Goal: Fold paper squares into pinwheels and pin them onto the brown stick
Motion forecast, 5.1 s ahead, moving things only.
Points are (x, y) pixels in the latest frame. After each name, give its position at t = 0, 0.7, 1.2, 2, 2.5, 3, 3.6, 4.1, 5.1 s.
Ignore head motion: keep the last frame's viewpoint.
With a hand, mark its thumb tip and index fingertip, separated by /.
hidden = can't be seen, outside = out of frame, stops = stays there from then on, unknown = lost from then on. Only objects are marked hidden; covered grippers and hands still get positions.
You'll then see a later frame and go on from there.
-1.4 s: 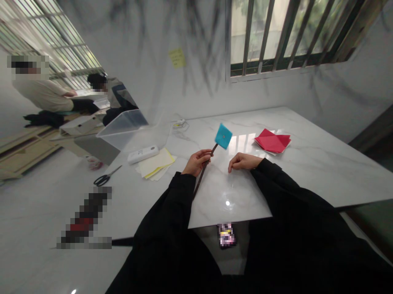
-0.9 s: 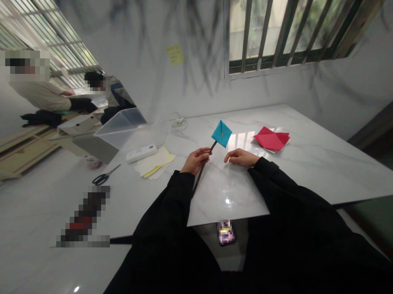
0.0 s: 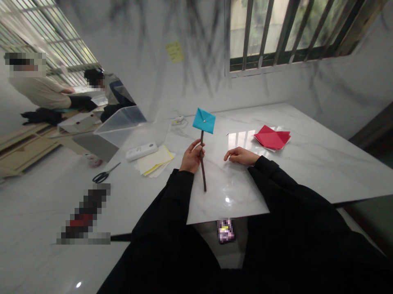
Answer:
blue paper square: (204, 121) (207, 126) (206, 137) (207, 141) (209, 143) (210, 143) (210, 144) (210, 144) (215, 143)
brown stick: (203, 161) (229, 159) (227, 172) (226, 179) (225, 185) (221, 185) (219, 186) stops
small white-headed pin: (204, 121) (207, 126) (205, 136) (207, 140) (209, 142) (210, 143) (210, 144) (210, 143) (215, 143)
left hand: (203, 146)/(201, 140) (222, 149)/(212, 134) (202, 140)/(201, 139) (205, 141)/(206, 142) (208, 143)/(207, 145) (210, 143)/(208, 146) (210, 143)/(208, 145) (209, 143)/(208, 146) (209, 141)/(210, 143)
right hand: (229, 161)/(225, 162) (222, 152)/(221, 159) (220, 166)/(219, 172) (218, 141)/(217, 147) (214, 146)/(215, 147) (214, 147)/(216, 147) (214, 147)/(217, 149) (214, 146)/(217, 148) (219, 145)/(220, 146)

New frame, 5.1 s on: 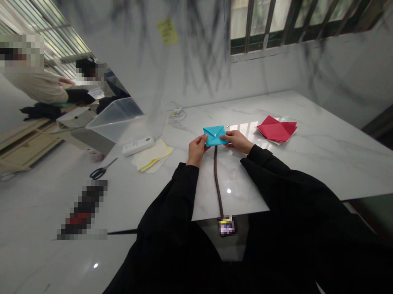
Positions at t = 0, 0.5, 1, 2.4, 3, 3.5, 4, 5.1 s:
blue paper square: (215, 136) (210, 138) (212, 139) (206, 138) (208, 140) (213, 137) (216, 138) (212, 139)
left hand: (208, 134)/(209, 136) (211, 137)/(209, 136) (213, 138)/(211, 137) (206, 136)/(203, 136) (208, 134)/(207, 135) (211, 140)/(207, 136) (204, 138)/(203, 138) (203, 142)/(198, 135)
right hand: (219, 138)/(220, 139) (217, 137)/(219, 128) (213, 141)/(213, 140) (234, 131)/(231, 133) (216, 139)/(218, 139) (215, 141)/(221, 128) (227, 134)/(227, 128) (224, 138)/(221, 131)

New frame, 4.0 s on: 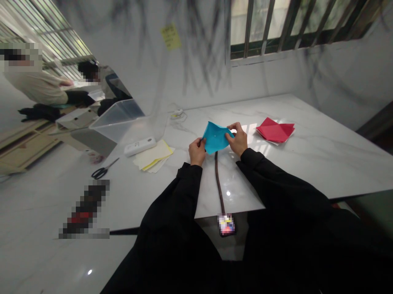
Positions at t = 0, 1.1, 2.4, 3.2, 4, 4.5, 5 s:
blue paper square: (217, 138) (214, 139) hidden (154, 153) stops
right hand: (228, 134)/(228, 129) (224, 138)/(222, 132) (224, 136)/(222, 135) (224, 137)/(222, 136) (221, 137)/(220, 138) (257, 128)/(258, 124) (261, 135)/(263, 135)

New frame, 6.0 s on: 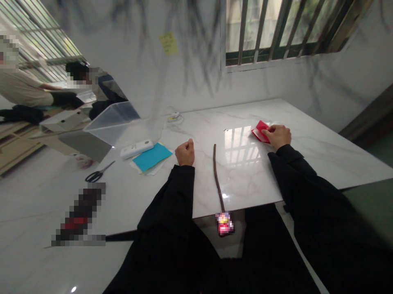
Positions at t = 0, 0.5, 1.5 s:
red paper square: (263, 131) (248, 112) (201, 132)
left hand: (190, 139)/(188, 152) (195, 138)/(194, 147) (195, 142)/(187, 139)
right hand: (264, 130)/(268, 131) (250, 115)/(247, 115) (212, 138)/(219, 127)

